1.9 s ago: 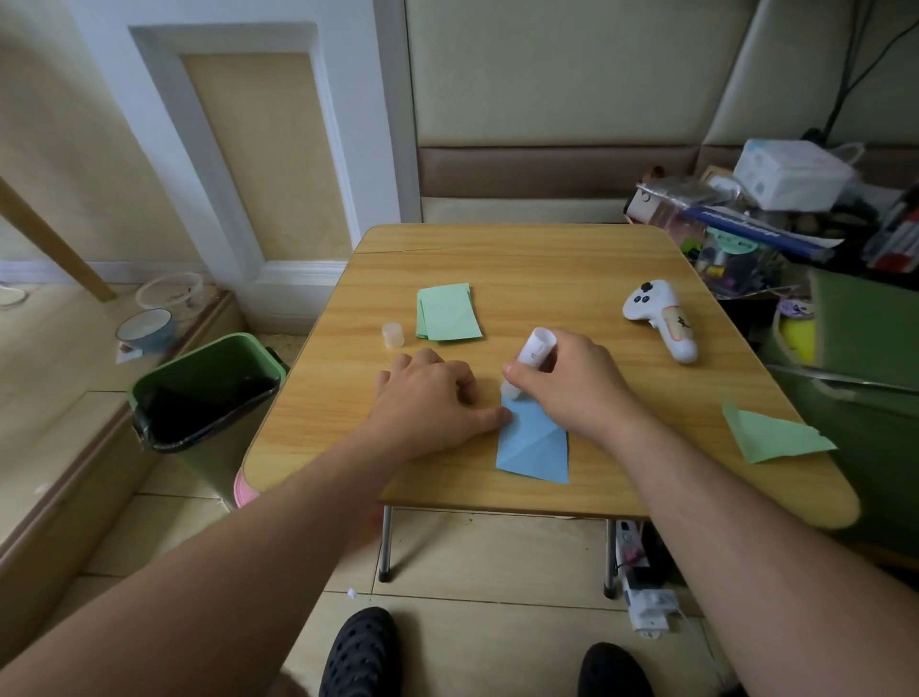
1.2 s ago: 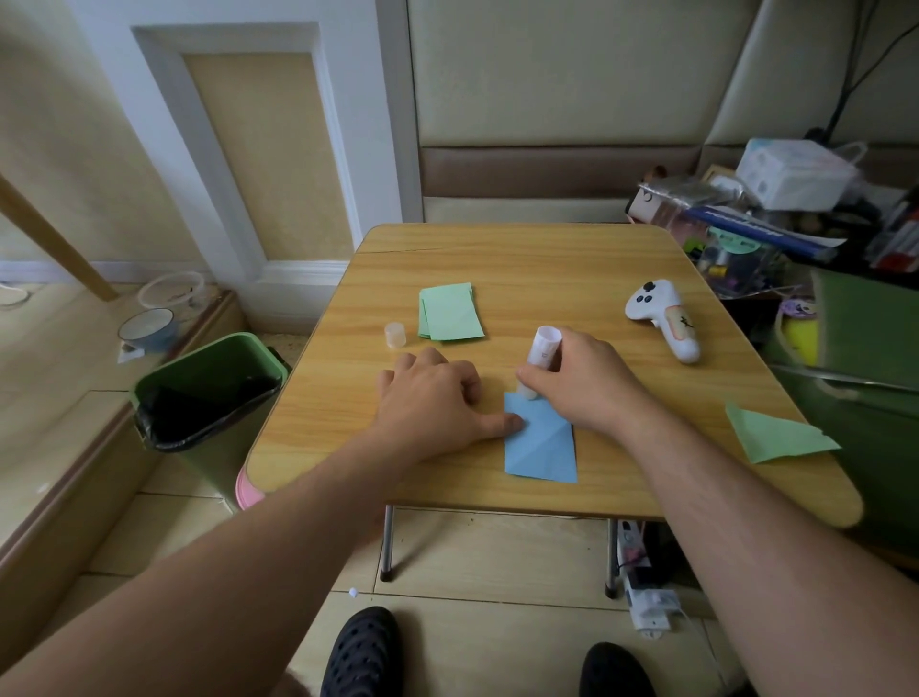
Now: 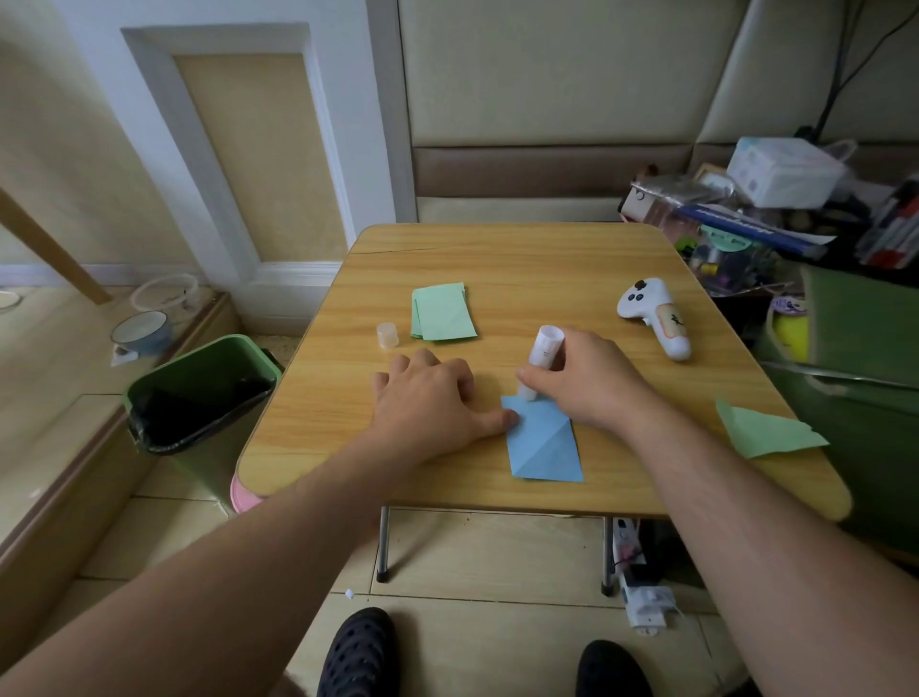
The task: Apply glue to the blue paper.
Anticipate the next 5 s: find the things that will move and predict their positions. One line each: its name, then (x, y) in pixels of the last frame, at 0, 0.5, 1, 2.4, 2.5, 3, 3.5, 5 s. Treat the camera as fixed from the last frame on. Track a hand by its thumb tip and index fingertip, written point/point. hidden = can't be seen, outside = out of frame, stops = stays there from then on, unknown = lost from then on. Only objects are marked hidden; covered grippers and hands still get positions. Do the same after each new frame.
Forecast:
white glue stick: (540, 361) (520, 364) (567, 362) (528, 371) (542, 371) (557, 359) (558, 368) (523, 378)
left hand: (515, 414)/(466, 399) (516, 414)/(466, 398) (513, 417)/(468, 399) (522, 426)/(468, 403) (524, 428)/(468, 403) (524, 428)/(470, 402) (520, 431)/(473, 404) (518, 433)/(470, 405)
right hand: (520, 368)/(542, 374) (496, 367)/(517, 374) (555, 372)/(569, 376) (504, 376)/(529, 380) (521, 378)/(543, 380) (533, 356)/(553, 367) (543, 375)/(563, 382) (500, 384)/(522, 386)

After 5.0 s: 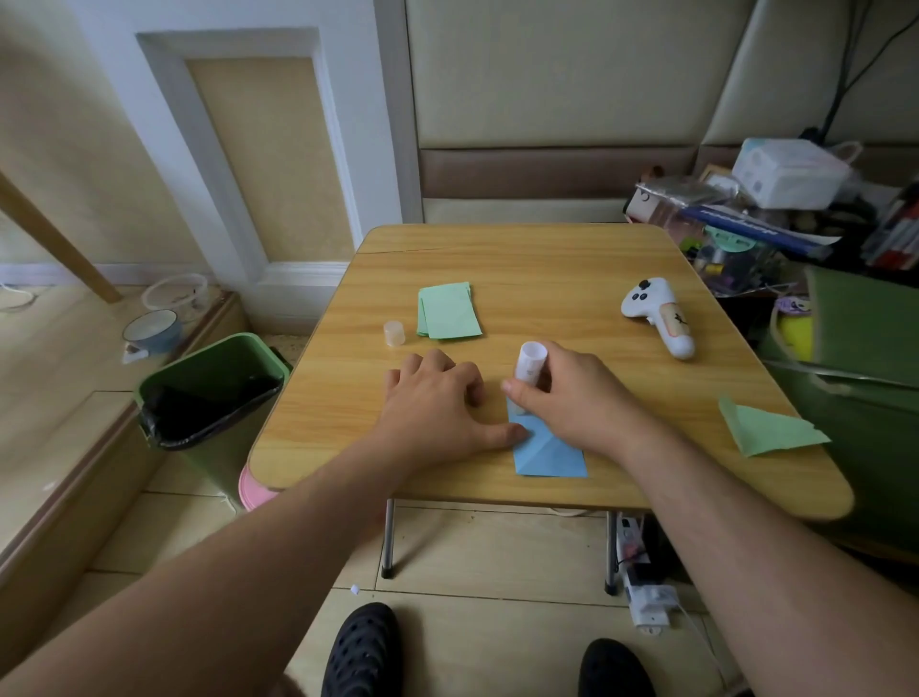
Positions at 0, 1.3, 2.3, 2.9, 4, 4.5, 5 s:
white glue stick: (527, 375) (512, 364) (518, 350) (519, 398) (576, 371) (538, 383) (580, 375)
left hand: (523, 429)/(475, 401) (520, 441)/(471, 394) (519, 439)/(465, 389) (523, 449)/(471, 390) (525, 440)/(493, 385) (522, 445)/(502, 383) (525, 445)/(505, 384)
right hand: (504, 380)/(527, 383) (492, 371)/(517, 374) (495, 354)/(518, 356) (497, 406)/(527, 407) (556, 377)/(577, 382) (512, 389)/(542, 393) (560, 378)/(586, 387)

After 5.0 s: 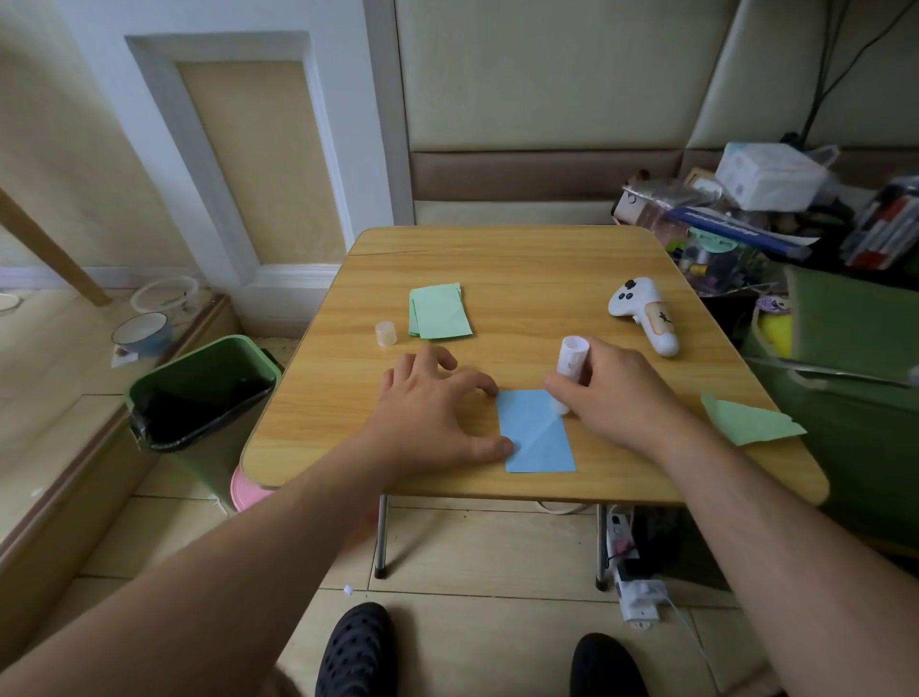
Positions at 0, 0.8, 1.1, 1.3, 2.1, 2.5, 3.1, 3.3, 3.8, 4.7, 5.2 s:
white glue stick: (567, 372) (563, 381) (542, 371) (510, 389) (525, 383) (541, 390) (561, 385) (560, 387) (560, 361) (565, 382) (511, 388)
right hand: (548, 375)/(573, 384) (542, 390)/(567, 393) (520, 373)/(548, 382) (488, 394)/(515, 398) (502, 387)/(526, 394) (521, 399)/(543, 400) (539, 390)/(553, 394) (539, 397)/(553, 397) (541, 364)/(562, 371) (541, 384)/(562, 392) (487, 396)/(512, 395)

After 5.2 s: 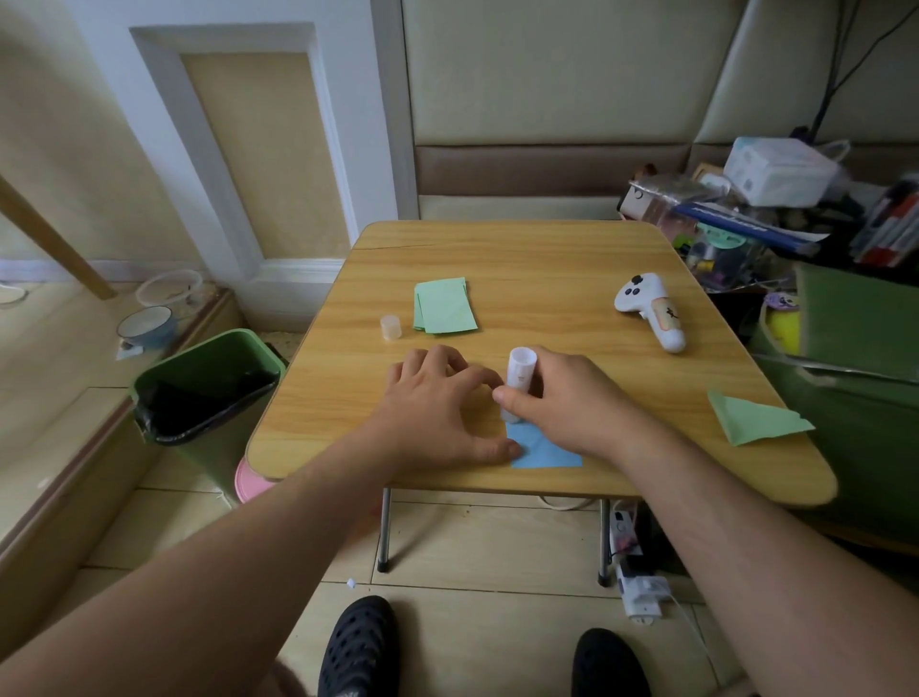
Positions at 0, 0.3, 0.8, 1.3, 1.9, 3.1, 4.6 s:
white glue stick: (517, 382) (558, 382) (523, 383) (558, 388) (517, 391) (580, 372) (536, 393)
right hand: (493, 390)/(518, 389) (537, 390)/(565, 392) (500, 390)/(525, 394) (538, 397)/(563, 398) (495, 398)/(514, 397) (556, 376)/(571, 383) (514, 402)/(537, 404)

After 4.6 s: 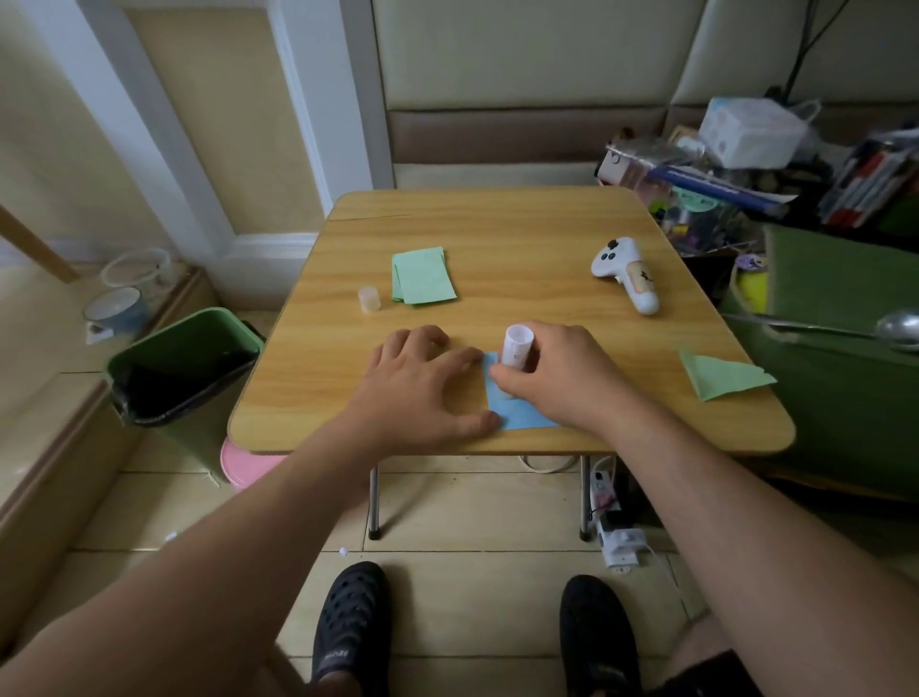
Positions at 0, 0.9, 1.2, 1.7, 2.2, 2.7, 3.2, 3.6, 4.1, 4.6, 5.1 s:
white glue stick: (514, 358) (513, 361) (559, 358) (512, 368) (540, 353) (540, 368) (509, 372) (541, 371) (503, 378) (556, 367) (555, 359)
left hand: (497, 412)/(476, 349) (497, 413)/(477, 349) (497, 412)/(478, 348) (496, 413)/(477, 349) (498, 410)/(471, 318) (499, 417)/(478, 347) stops
right hand: (493, 367)/(516, 368) (492, 369)/(519, 373) (542, 363)/(569, 370) (491, 375)/(516, 377) (516, 355)/(544, 366) (521, 375)/(548, 381) (486, 375)/(509, 383) (521, 377)/(547, 381) (480, 385)/(502, 387) (543, 373)/(562, 375) (536, 364)/(552, 369)

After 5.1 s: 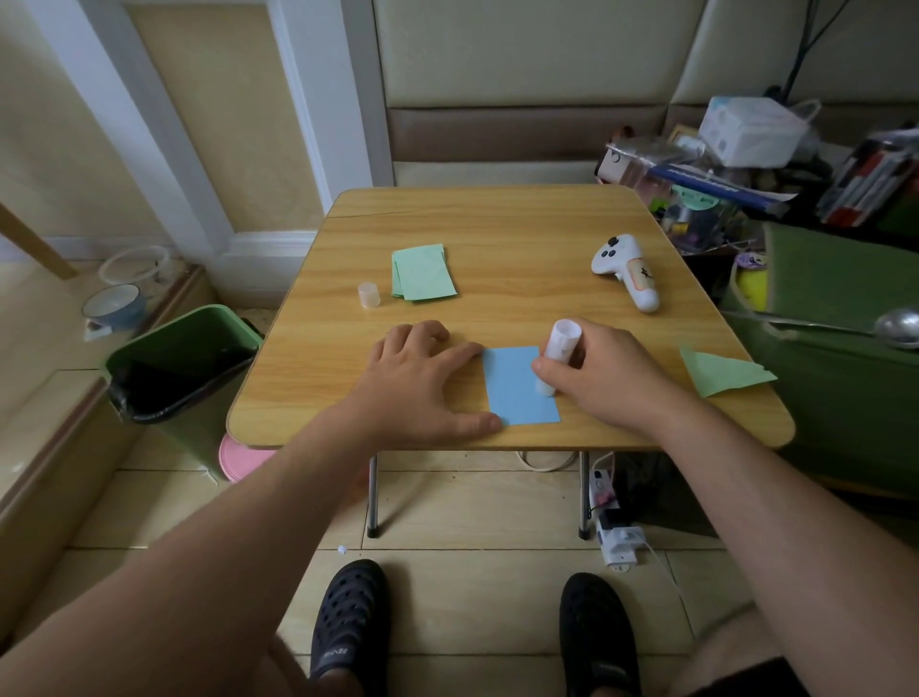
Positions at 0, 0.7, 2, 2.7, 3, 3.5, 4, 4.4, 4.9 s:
white glue stick: (556, 355) (570, 337) (528, 379) (517, 384) (560, 380) (535, 357) (531, 350) (509, 369) (518, 357)
left hand: (499, 417)/(479, 343) (487, 397)/(479, 342) (487, 387)/(471, 348) (489, 390)/(471, 348) (493, 393)/(472, 348) (449, 358)/(471, 345) (452, 364)/(467, 349) stops
right hand: (537, 360)/(552, 364) (549, 314)/(559, 352) (505, 387)/(523, 385) (491, 390)/(509, 389) (542, 390)/(550, 388) (516, 367)/(523, 356) (498, 349)/(511, 350) (484, 382)/(494, 374) (490, 361)/(505, 363)

